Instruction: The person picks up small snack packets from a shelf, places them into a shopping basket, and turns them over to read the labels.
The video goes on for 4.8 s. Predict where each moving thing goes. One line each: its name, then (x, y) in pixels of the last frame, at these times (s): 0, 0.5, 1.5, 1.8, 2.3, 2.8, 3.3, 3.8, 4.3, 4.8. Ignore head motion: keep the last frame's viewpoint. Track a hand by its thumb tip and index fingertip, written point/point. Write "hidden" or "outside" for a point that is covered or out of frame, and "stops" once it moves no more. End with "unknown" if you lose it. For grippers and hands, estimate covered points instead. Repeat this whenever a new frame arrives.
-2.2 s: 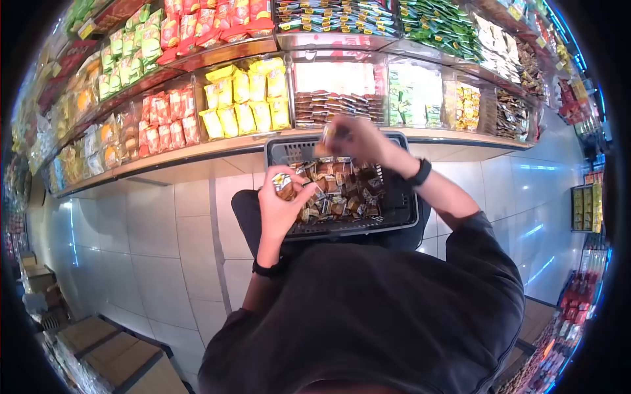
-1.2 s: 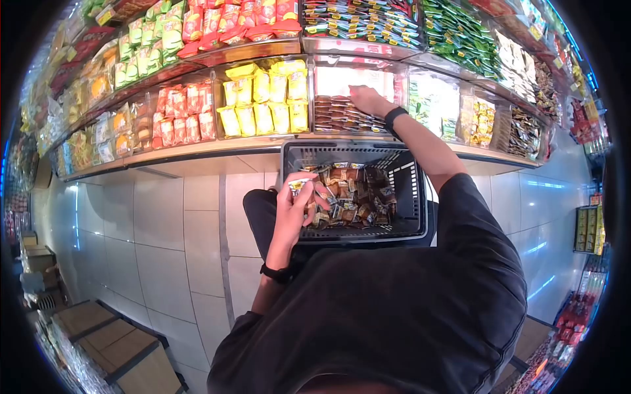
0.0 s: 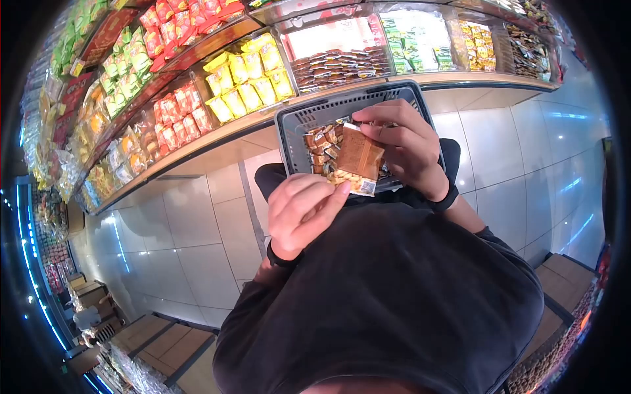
brown snack packet: (358, 158) (356, 155) (343, 46) (341, 52) hidden hidden hidden hidden hidden hidden
bunch of brown snack packets: hidden hidden hidden hidden hidden hidden hidden (337, 168) (332, 159) (330, 148)
brown snack packet: hidden hidden hidden hidden hidden hidden hidden hidden (356, 149) (365, 131)
left hand: (343, 186)/(342, 187) (342, 185)/(342, 182) (301, 144)/(307, 144) (307, 144)/(314, 144) (321, 150)/(318, 145) (341, 172)/(334, 149) (336, 170)/(331, 148) (334, 185)/(331, 165) (337, 164)/(333, 159) (339, 156)/(338, 154)
right hand: (371, 137)/(369, 131) (368, 133)/(366, 129) (348, 48)/(346, 47) (343, 50)/(339, 49) (343, 65)/(338, 58) (362, 159)/(350, 140) (354, 157)/(346, 143) (358, 173)/(351, 167) (361, 166)/(353, 154) (364, 137)/(362, 131)

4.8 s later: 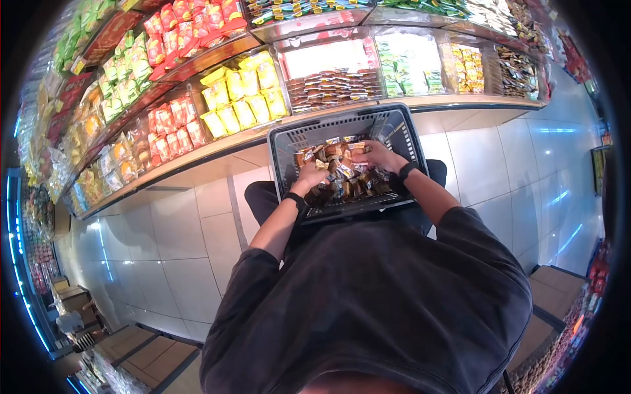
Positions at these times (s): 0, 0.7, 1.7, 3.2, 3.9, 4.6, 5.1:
bunch of brown snack packets: (319, 167) (322, 178) (318, 174) (310, 181) (304, 171) (296, 168) (311, 173)
brown snack packet: (355, 153) (346, 162) (340, 162) (341, 165) (359, 69) (349, 72) hidden
left hand: (328, 176)/(327, 174) (334, 165)/(342, 148) (325, 157)/(332, 151) (317, 171)/(325, 157) (301, 156)/(313, 152) (294, 155)/(303, 151) (316, 162)/(323, 157)
right hand: (354, 158)/(352, 152) (343, 176)/(344, 158) (363, 150)/(366, 147) (359, 164)/(361, 163) (361, 70)/(363, 70) (356, 73)/(351, 72) (323, 121)/(317, 123)

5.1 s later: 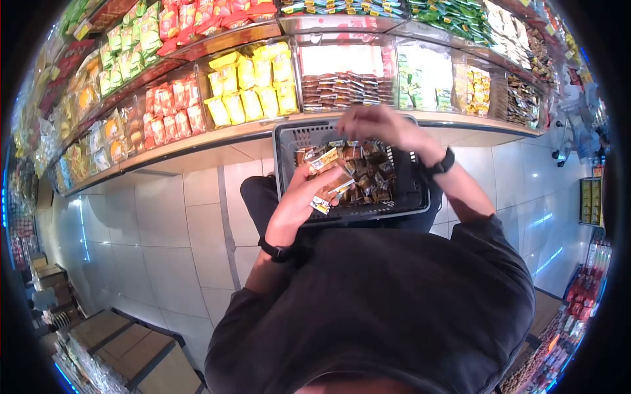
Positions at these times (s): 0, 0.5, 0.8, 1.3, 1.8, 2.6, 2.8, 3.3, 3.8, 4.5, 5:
bunch of brown snack packets: (328, 179) (325, 188) (316, 184) (324, 182) (326, 189) (324, 206) (321, 207) (317, 188) (300, 174) (301, 174) (313, 174)
brown snack packet: hidden (347, 168) (344, 172) (343, 166) (354, 180) (367, 194) (365, 196) (348, 188) (381, 64) (379, 65) hidden
left hand: (337, 169)/(342, 164) (349, 183)/(344, 162) (339, 177)/(332, 162) (332, 163)/(333, 154) (346, 181)/(348, 172) (365, 219)/(349, 199) (362, 220)/(345, 200) (327, 175)/(327, 168) (308, 162)/(307, 162) (309, 160)/(311, 158) (325, 155)/(328, 157)
right hand: (350, 129)/(340, 129) (363, 155)/(361, 157) (360, 174)/(360, 171) (360, 187)/(355, 178) (359, 183)/(352, 166) (371, 179)/(375, 171) (370, 179)/(372, 173) (368, 189)/(368, 182) (383, 68)/(378, 63) (381, 70)/(373, 63) (328, 191)/(334, 166)

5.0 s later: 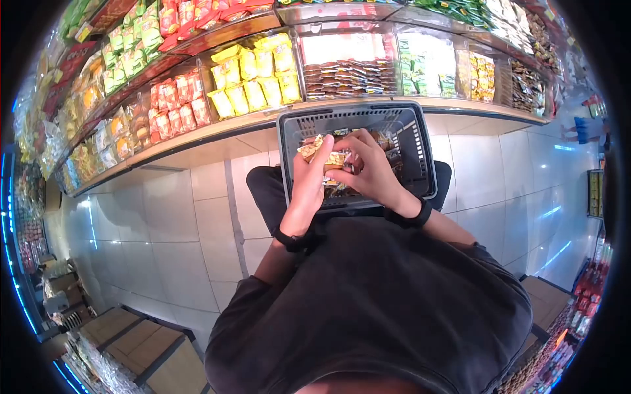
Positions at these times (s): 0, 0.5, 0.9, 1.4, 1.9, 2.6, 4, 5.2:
bunch of brown snack packets: (315, 158) (320, 163) (314, 154) (310, 156) (297, 158) (292, 159) (276, 163) (319, 174)
brown snack packet: (336, 160) (339, 167) (360, 146) (359, 159) (350, 172) (356, 138) (311, 66) hidden
left hand: (327, 139)/(330, 141) (323, 142)/(330, 145) (338, 148)/(332, 147) (330, 147)/(326, 145) (340, 163)/(315, 154) (331, 153)/(309, 151) (296, 155)/(291, 153) (363, 192)/(344, 164)
right hand: (331, 174)/(336, 149) (343, 175)/(352, 163) (370, 150)/(375, 150) (379, 168)/(388, 165) (370, 184)/(374, 187) (361, 159)/(376, 159) (312, 65)/(306, 61) (377, 157)/(387, 159)

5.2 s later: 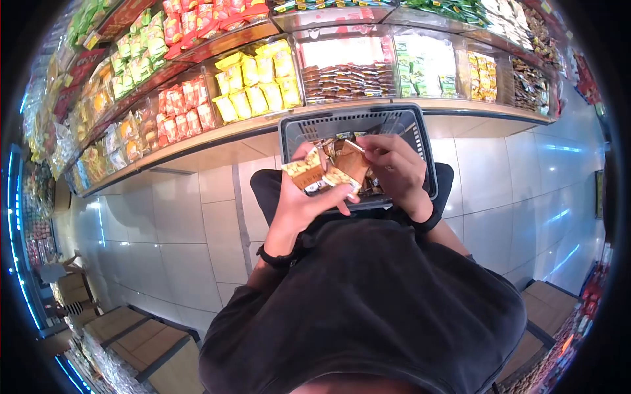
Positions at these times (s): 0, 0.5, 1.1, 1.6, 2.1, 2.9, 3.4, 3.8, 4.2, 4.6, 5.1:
bunch of brown snack packets: (306, 171) (305, 177) (286, 156) (273, 156) hidden hidden hidden hidden hidden hidden hidden
brown snack packet: (347, 166) (346, 169) (330, 65) (324, 63) hidden hidden hidden hidden hidden hidden hidden
brown snack packet: hidden hidden hidden hidden (291, 159) (351, 172) (350, 170) (340, 174) (342, 150) (353, 102) (334, 62)
left hand: (348, 188)/(330, 162) (347, 193)/(325, 171) (294, 148)/(297, 151) (281, 147)/(284, 150) (270, 142)/(307, 151) (330, 174)/(335, 165) (327, 172)/(327, 174) (317, 158)/(322, 156) (325, 144)/(325, 139) (338, 92)/(335, 82) (324, 68)/(324, 65)
right hand: (365, 155)/(373, 157) (361, 154)/(374, 158) (338, 64)/(339, 62) (329, 63)/(325, 59) (318, 66)/(318, 68) (371, 166)/(377, 163) (380, 173)/(378, 167) (365, 191)/(363, 188) (356, 165)/(358, 149) (351, 111)/(351, 97) (347, 61)/(342, 59)

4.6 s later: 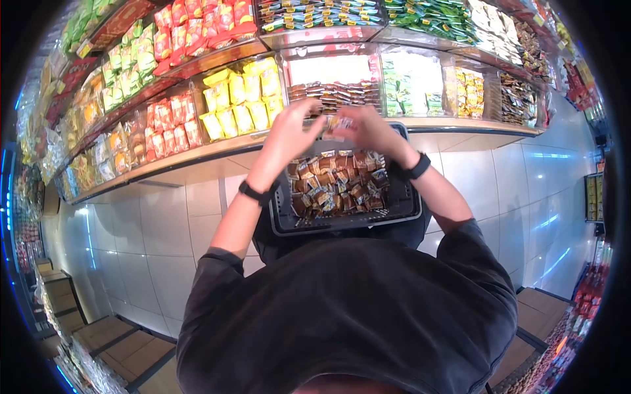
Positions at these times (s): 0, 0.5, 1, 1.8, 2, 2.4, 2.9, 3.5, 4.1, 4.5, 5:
brown snack packet: (336, 126) (320, 80) (319, 87) hidden hidden hidden hidden hidden hidden hidden hidden
left hand: (322, 117)/(319, 106) (310, 87)/(310, 83) (310, 90)/(308, 91) (290, 129)/(299, 116) (295, 194)/(304, 189) (293, 212)/(299, 203) (307, 218)/(311, 209) (296, 210)/(300, 202) (304, 169)/(324, 167) (310, 179)/(317, 170) (311, 179)/(314, 170)
right hand: (334, 135)/(335, 121) (334, 80)/(329, 78) (327, 85)/(328, 85) (339, 146)/(340, 142) (332, 191)/(334, 169) (313, 197)/(314, 168) (315, 192)/(309, 172) (310, 190)/(307, 183) (319, 194)/(313, 162) (324, 189)/(332, 175) (340, 178)/(345, 184)

